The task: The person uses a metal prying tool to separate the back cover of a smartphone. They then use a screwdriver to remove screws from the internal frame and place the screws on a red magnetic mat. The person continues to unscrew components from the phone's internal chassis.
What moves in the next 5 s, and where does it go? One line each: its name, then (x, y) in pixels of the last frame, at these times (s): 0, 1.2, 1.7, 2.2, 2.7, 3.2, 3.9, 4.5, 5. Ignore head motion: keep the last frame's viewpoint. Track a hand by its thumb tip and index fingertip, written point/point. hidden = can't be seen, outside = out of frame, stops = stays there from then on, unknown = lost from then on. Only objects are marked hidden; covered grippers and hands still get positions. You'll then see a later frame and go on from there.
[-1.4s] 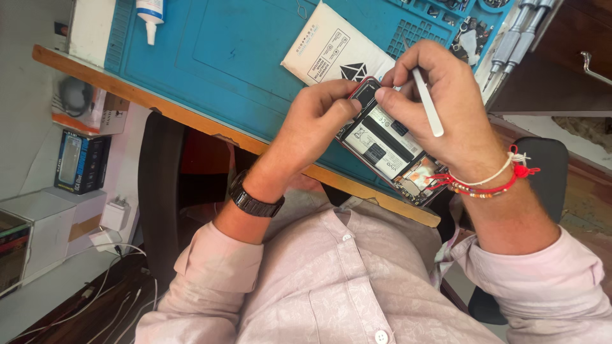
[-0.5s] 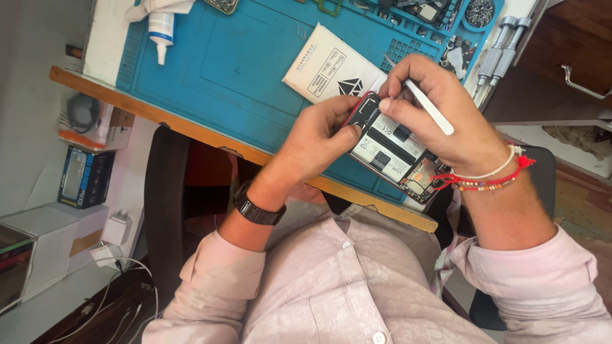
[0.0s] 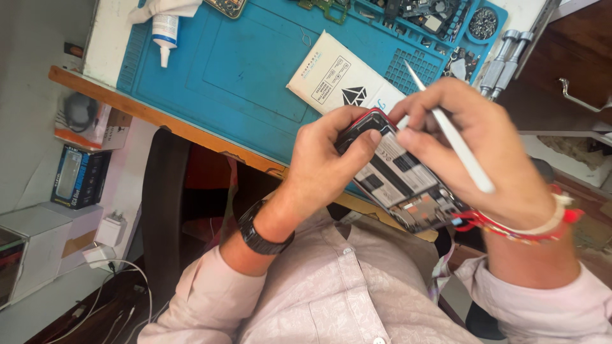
opened red smartphone: (402, 172) (446, 238) (446, 238) (434, 194) (442, 193) (441, 194) (444, 197) stops
metal tweezers: (451, 132) (557, 195) (555, 198) (512, 161) (508, 164) (503, 165) (506, 166) (509, 170) (502, 171)
left hand: (375, 138)/(373, 121) (422, 166)/(431, 152) (418, 170)/(426, 158) (426, 161)/(417, 140) (438, 174)/(426, 158) (437, 173)/(426, 158) (441, 177)/(428, 159) (443, 183)/(432, 162) (439, 186)/(429, 164)
right hand: (405, 140)/(414, 129) (476, 194)/(501, 172) (471, 198)/(498, 179) (450, 162)/(477, 138) (453, 171)/(449, 139) (447, 168)/(447, 141) (451, 172)/(451, 139) (454, 175)/(455, 148) (450, 174)/(455, 153)

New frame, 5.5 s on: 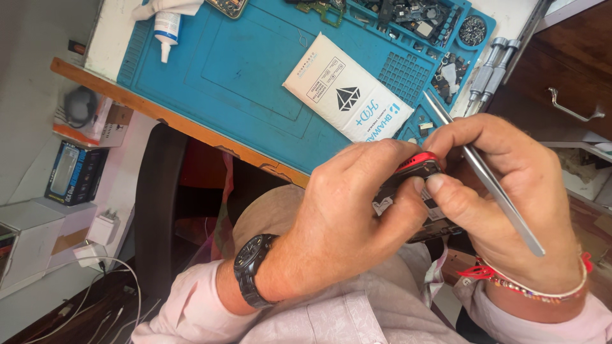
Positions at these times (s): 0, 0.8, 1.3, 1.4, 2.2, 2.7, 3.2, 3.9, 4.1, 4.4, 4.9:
opened red smartphone: (428, 201) (431, 203) (432, 204) (432, 204) (432, 204) (432, 203) (436, 205) (435, 204) (432, 202) (419, 206) (414, 208)
metal tweezers: (484, 174) (487, 177) (489, 179) (488, 179) (488, 178) (485, 176) (490, 178) (489, 177) (484, 174) (476, 174) (468, 176)
left hand: (416, 187)/(409, 164) (419, 193)/(412, 171) (417, 196)/(415, 172) (418, 197)/(416, 173) (419, 195)/(416, 171) (418, 195)/(417, 170) (423, 194)/(421, 171) (427, 194)/(416, 170) (421, 188)/(410, 168) (407, 173)/(397, 159) (403, 166)/(392, 156)
right hand: (431, 182)/(434, 155) (436, 184)/(438, 156) (434, 187)/(439, 156) (437, 189)/(440, 159) (437, 186)/(439, 156) (438, 184)/(439, 163) (440, 185)/(442, 164) (446, 185)/(443, 166) (442, 182)/(435, 156) (428, 182)/(424, 147) (417, 182)/(416, 148)

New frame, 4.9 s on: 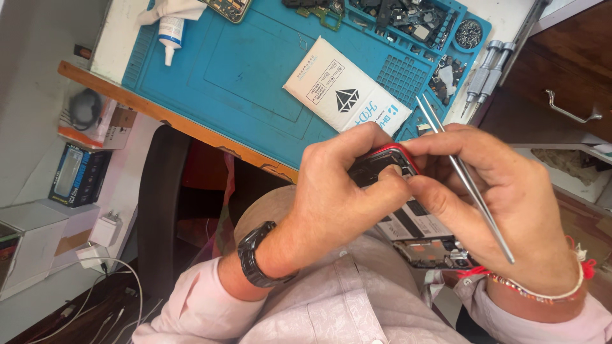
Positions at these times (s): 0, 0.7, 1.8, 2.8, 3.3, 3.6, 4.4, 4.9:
opened red smartphone: (413, 210) (405, 207) (382, 162) (370, 135) (357, 97) (354, 95) (368, 99) (378, 93)
metal tweezers: (466, 179) (459, 176) (438, 143) (448, 117) (380, 114) (376, 109) (464, 1) (529, 36)
white screen protector envelope: (346, 95) (346, 95) (346, 95) (346, 95) (346, 95) (339, 90) (363, 86) (392, 84)
left hand: (401, 168)/(391, 159) (391, 164)/(383, 157) (340, 116)/(358, 111) (315, 124)/(327, 91) (315, 69)/(327, 44) (312, 75)/(321, 48) (314, 149)/(317, 100) outside
right hand: (415, 184)/(414, 151) (410, 179)/(407, 144) (396, 145)/(380, 127) (415, 103)/(410, 79) (352, 137)/(365, 82) (347, 141)/(361, 84) (427, 2)/outside (468, 41)/(483, 12)

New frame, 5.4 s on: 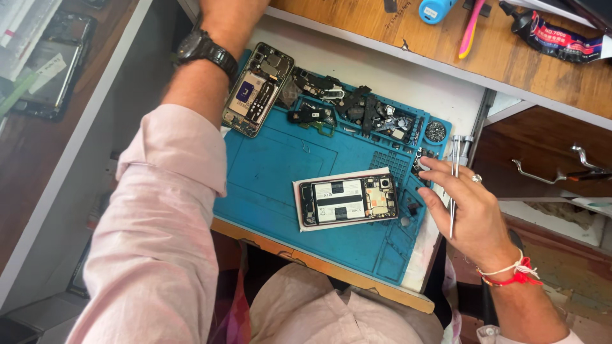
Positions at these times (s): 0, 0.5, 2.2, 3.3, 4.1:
metal tweezers: (454, 188) (416, 207) hidden hidden hidden
red magnetic mat: hidden (323, 68) (338, 171) (326, 177) (326, 177)
black motherboard cover with flap: hidden (288, 83) (315, 173) (300, 170) (285, 171)
silver precision screwdriver: (455, 153) (455, 153) (455, 153) (387, 162) (366, 160)
left hand: (274, 16)/(253, 2) (292, 101)/(273, 65) (305, 198)/(316, 161) (286, 183)/(296, 164) (328, 233)/(322, 204)
right hand: (421, 192)/(425, 175) (387, 238)/(393, 190) (492, 98)/(494, 106) (398, 159)/(397, 142) (367, 168)/(395, 136)

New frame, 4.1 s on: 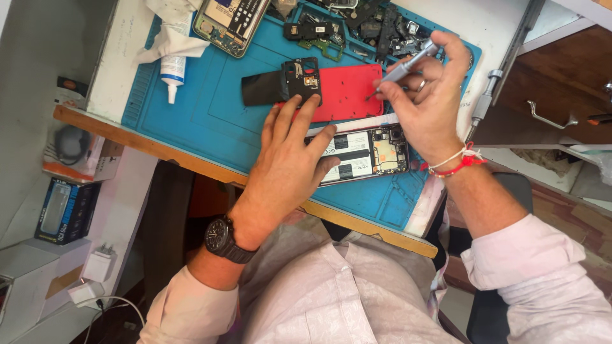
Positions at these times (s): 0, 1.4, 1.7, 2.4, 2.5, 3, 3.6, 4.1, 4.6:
silver precision screwdriver: (405, 67) (415, 61) (414, 60) (424, 55) (433, 54) (402, 62) (405, 64) (409, 63) (415, 61)
right hand: (386, 87)/(433, 44) (400, 77)/(451, 34) (397, 76)/(448, 35) (410, 56)/(419, 50) (417, 57)/(426, 50) (383, 77)/(438, 34) (386, 77)/(438, 39) (390, 75)/(441, 36) (394, 74)/(445, 36)

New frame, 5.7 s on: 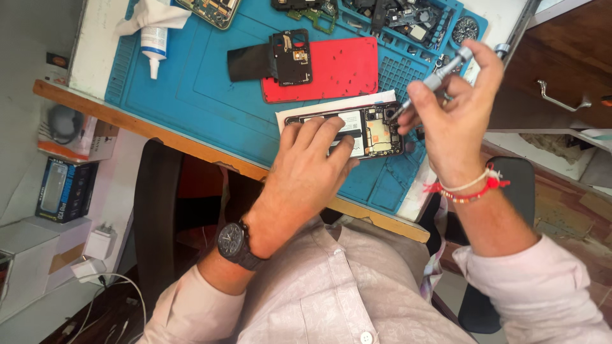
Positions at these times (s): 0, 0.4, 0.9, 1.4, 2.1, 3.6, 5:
opened red smartphone: (346, 134) (345, 135) (333, 132) (328, 134) stops
silver precision screwdriver: (431, 82) (425, 95) (337, 77) (328, 71) (315, 79) (292, 97) (304, 92)
left hand: (350, 161)/(344, 138) (293, 158)/(277, 120) (296, 157)/(290, 118) (294, 157)/(292, 125) (294, 156)/(292, 126) (299, 165)/(291, 127) (302, 181)/(300, 141)
right hand: (415, 82)/(466, 47) (405, 103)/(456, 64) (318, 91)/(360, 44) (309, 80)/(347, 31) (296, 94)/(326, 45) (297, 106)/(291, 78) (308, 103)/(308, 70)

